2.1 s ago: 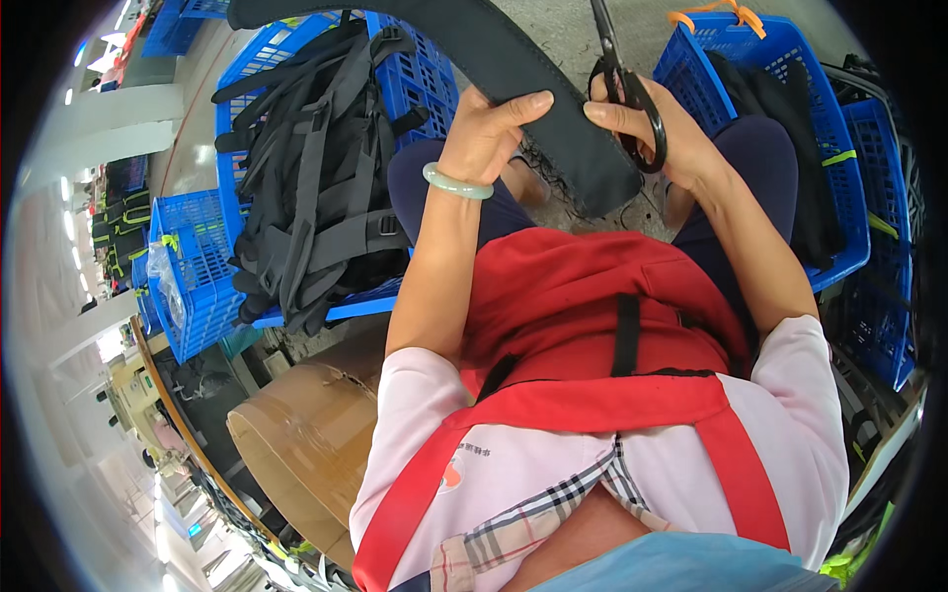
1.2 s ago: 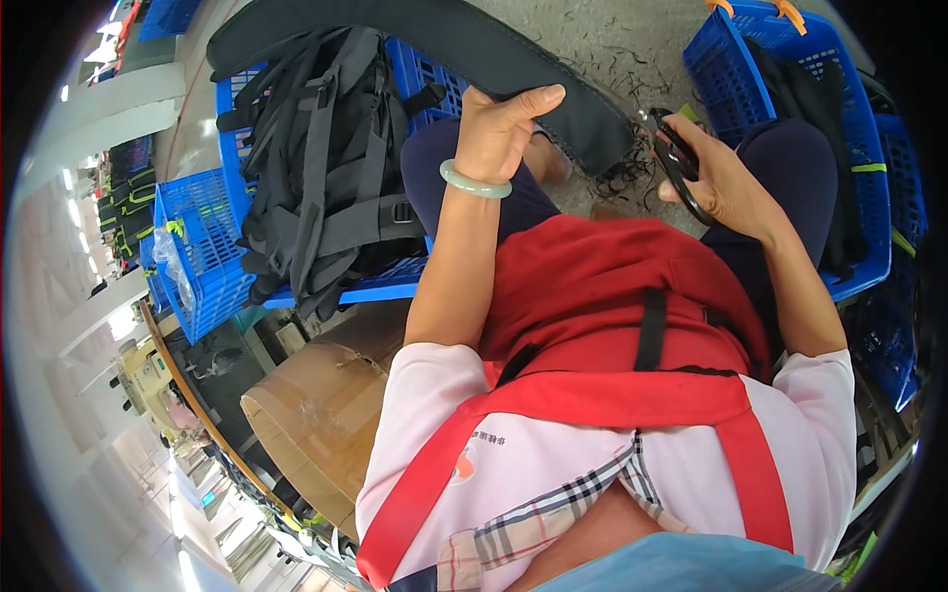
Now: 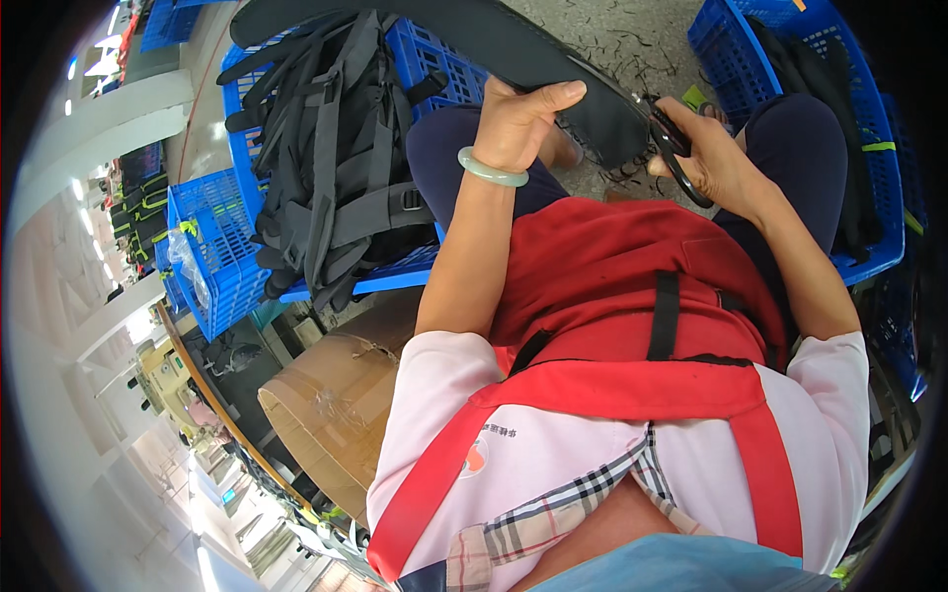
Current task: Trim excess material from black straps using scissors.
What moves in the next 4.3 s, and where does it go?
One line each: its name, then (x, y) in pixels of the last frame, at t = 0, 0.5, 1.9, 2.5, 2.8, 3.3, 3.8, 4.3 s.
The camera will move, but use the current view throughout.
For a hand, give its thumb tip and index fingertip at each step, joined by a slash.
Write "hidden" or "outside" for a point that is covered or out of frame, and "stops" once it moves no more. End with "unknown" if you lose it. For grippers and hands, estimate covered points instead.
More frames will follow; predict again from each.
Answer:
curved black padded strap: (456, 18) (460, 13) (461, 4) (458, 11) (466, 12) (468, 14) (476, 16) (487, 30)
black-handled scissors: (649, 114) (643, 107) (624, 92) (629, 99) (635, 97) (634, 99) (643, 93) (632, 96)
left hand: (568, 92)/(558, 65) (586, 96)/(576, 73) (562, 81)/(551, 59) (553, 81)/(544, 59) (561, 84)/(553, 60) (559, 84)/(550, 62) (560, 78)/(553, 56) (549, 66)/(539, 48)
right hand: (644, 164)/(660, 137) (635, 158)/(657, 129) (646, 152)/(639, 108) (652, 154)/(649, 105) (653, 144)/(651, 108) (651, 146)/(653, 112) (654, 137)/(657, 111) (642, 133)/(645, 101)

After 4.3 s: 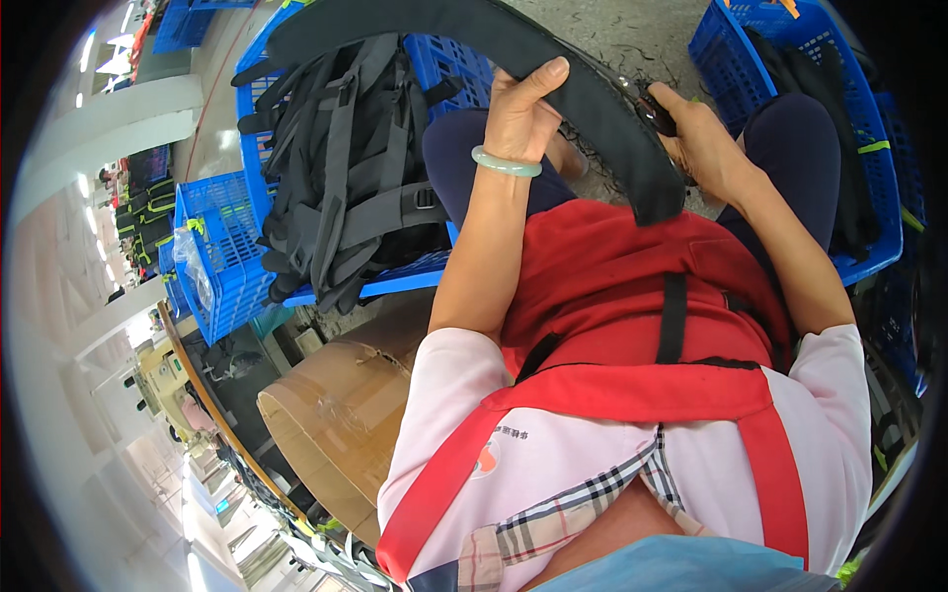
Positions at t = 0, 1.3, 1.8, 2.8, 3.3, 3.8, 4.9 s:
black-handled scissors: (637, 99) (615, 86) (625, 90) (625, 92) (624, 91) (628, 89) (619, 88)
left hand: (561, 67)/(551, 51) (538, 66)/(524, 50) (539, 69)/(525, 57) (553, 73)/(539, 60) (541, 72)/(527, 52) (560, 78)/(544, 55) (552, 71)/(539, 56)
right hand: (647, 133)/(649, 104) (640, 134)/(635, 92) (656, 149)/(645, 93) (640, 138)/(639, 96) (647, 145)/(643, 103) (643, 128)/(645, 102) (626, 125)/(630, 100)

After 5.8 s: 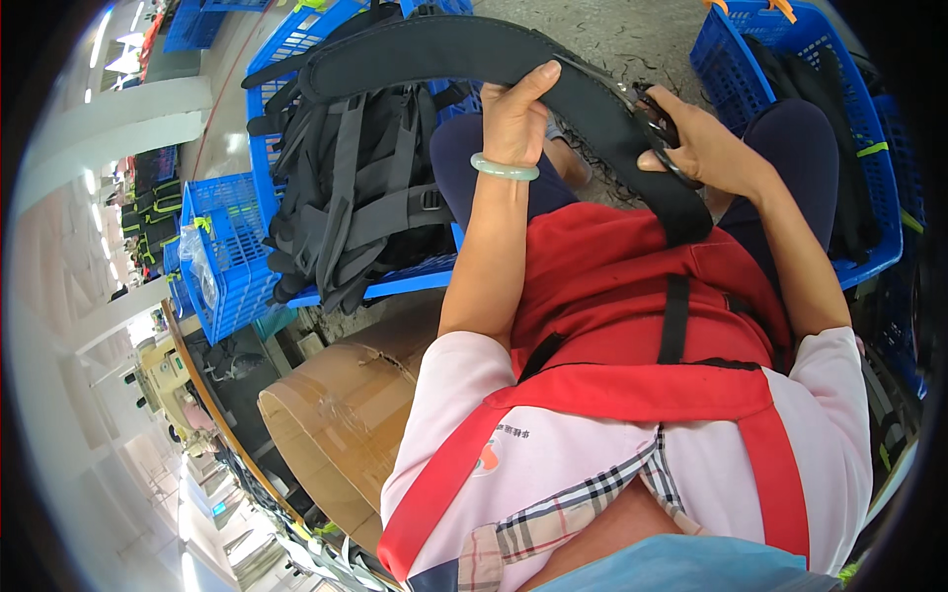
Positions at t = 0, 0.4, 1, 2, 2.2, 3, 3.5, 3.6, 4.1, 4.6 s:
curved black padded strap: (533, 56) (538, 55) (544, 58) (554, 70) (559, 67) (561, 79) (571, 83) (571, 83) (570, 84) (578, 89)
black-handled scissors: (631, 101) (629, 100) (630, 99) (634, 105) (636, 101) (630, 96) (628, 87) (629, 84) (625, 83) (621, 79)
left hand: (554, 71)/(537, 57) (557, 74)/(542, 60) (573, 79)/(559, 64) (563, 80)/(549, 66) (575, 83)/(560, 66) (561, 77)/(542, 61) (573, 83)/(558, 65) (577, 84)/(562, 66) (546, 75)/(533, 59) (558, 77)/(540, 58)
right hand: (636, 161)/(644, 111) (623, 146)/(642, 123) (626, 140)/(636, 124) (630, 147)/(646, 129) (629, 142)/(645, 124) (624, 142)/(643, 110) (627, 133)/(646, 108) (625, 126)/(644, 103) (626, 136)/(647, 98) (618, 127)/(640, 96)

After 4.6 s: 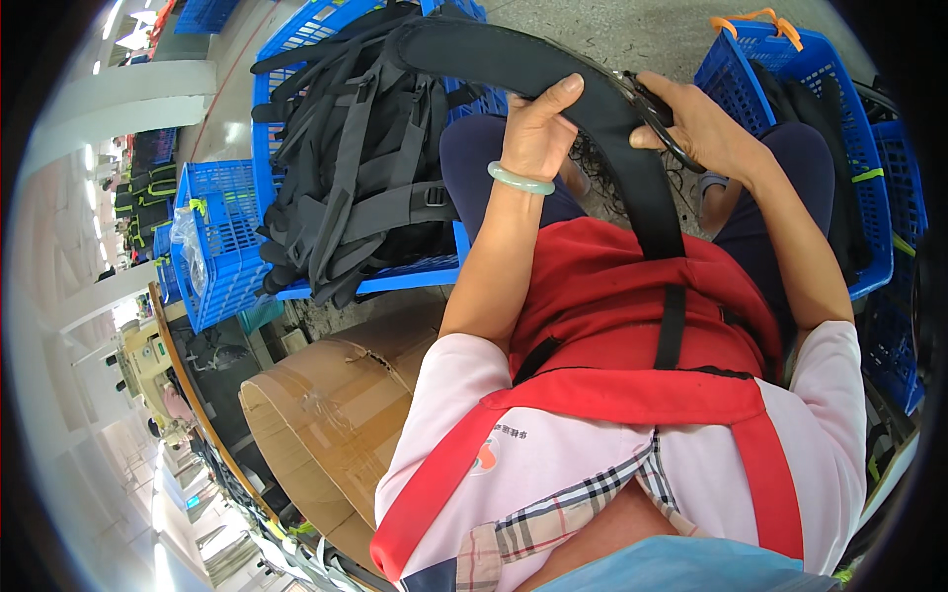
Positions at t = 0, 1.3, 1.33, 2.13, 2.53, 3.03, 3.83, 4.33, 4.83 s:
curved black padded strap: (592, 98) (629, 147) (629, 147) (626, 139) (620, 157) (603, 147) stops
black-handled scissors: (634, 92) (654, 84) (655, 87) (656, 92) (651, 65) (656, 142) (645, 137) stops
left hand: (575, 84)/(559, 65) (609, 114)/(602, 94) (611, 116)/(604, 97) (618, 121)/(612, 97) (617, 113)/(617, 101) (578, 92)/(576, 83) (571, 88)/(571, 82) (567, 87)/(567, 79) (576, 87)/(574, 78)
right hand: (628, 136)/(649, 110) (626, 115)/(638, 107) (626, 117)/(637, 108) (646, 141)/(659, 118) (622, 93)/(638, 94) (647, 200)/(666, 156) (632, 186)/(650, 151) (633, 192)/(645, 158) (635, 173)/(659, 159)

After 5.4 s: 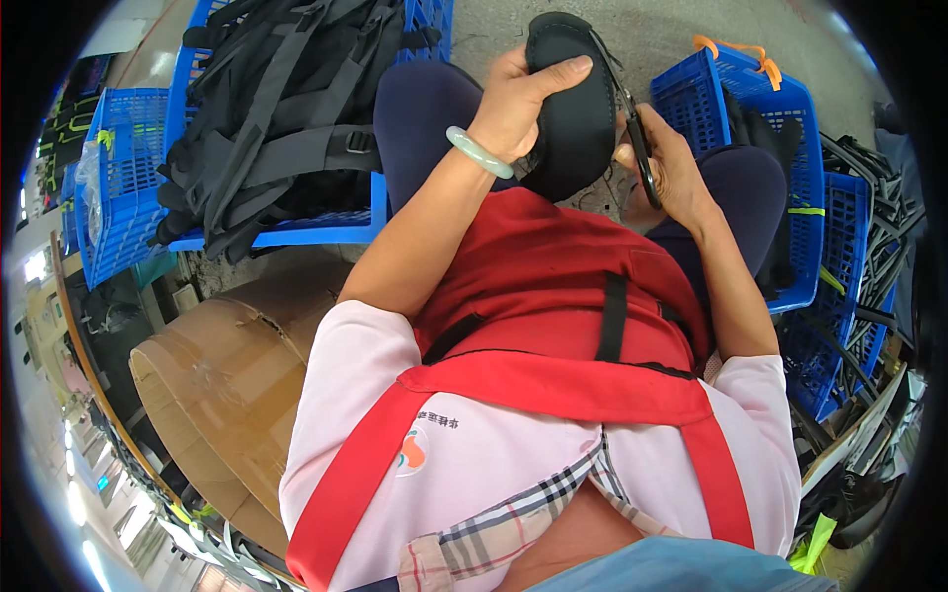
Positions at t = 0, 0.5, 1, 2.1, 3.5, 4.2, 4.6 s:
curved black padded strap: (575, 126) (570, 123) (572, 128) (588, 157) (599, 184) (610, 211) (609, 218)
black-handled scissors: (630, 112) (636, 117) (638, 110) (668, 133) (701, 164) (720, 187) (722, 192)
left hand: (578, 62)/(579, 55) (568, 47)/(574, 42) (576, 52)/(577, 44) (614, 95)/(619, 86) (643, 133)/(651, 127) (670, 186)/(673, 177) (668, 204)/(676, 192)
right hand: (608, 147)/(624, 141) (618, 158)/(640, 138) (616, 151)/(640, 126) (668, 177)/(672, 173) (707, 209)/(710, 209) (724, 232)/(743, 229) (729, 240)/(747, 219)

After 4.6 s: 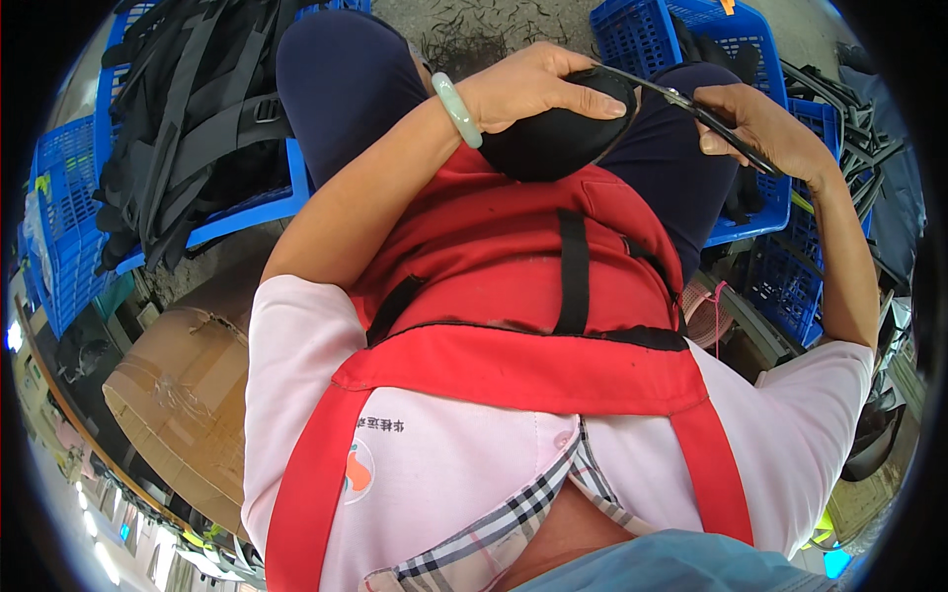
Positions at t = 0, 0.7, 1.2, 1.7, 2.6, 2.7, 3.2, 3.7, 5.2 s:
curved black padded strap: (551, 139) (551, 149) (550, 150) (553, 123) hidden hidden outside outside outside
black-handled scissors: (681, 102) (678, 79) (667, 76) (622, 58) outside outside (571, 11) (532, 15) (554, 23)
left hand: (619, 116)/(627, 105) (619, 134)/(636, 116) (613, 139)/(618, 123) (594, 101)/(605, 62) outside outside outside outside outside
right hand: (697, 153)/(714, 132) (717, 134)/(711, 63) (691, 92)/(683, 31) (605, 86)/(619, 75) outside outside (542, 60)/(554, 43) (504, 72)/(534, 35) (536, 81)/(560, 49)

